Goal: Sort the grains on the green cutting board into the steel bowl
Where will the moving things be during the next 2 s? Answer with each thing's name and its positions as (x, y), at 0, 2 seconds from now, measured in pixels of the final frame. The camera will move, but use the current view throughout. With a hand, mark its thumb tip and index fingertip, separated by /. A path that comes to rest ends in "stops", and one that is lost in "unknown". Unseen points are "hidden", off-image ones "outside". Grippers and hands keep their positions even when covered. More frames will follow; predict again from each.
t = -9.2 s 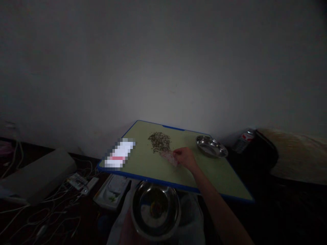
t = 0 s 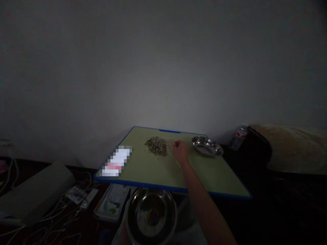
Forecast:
small translucent scraper card: (171, 145) (165, 149)
right hand: (175, 146)/(173, 144) (170, 148)/(167, 146)

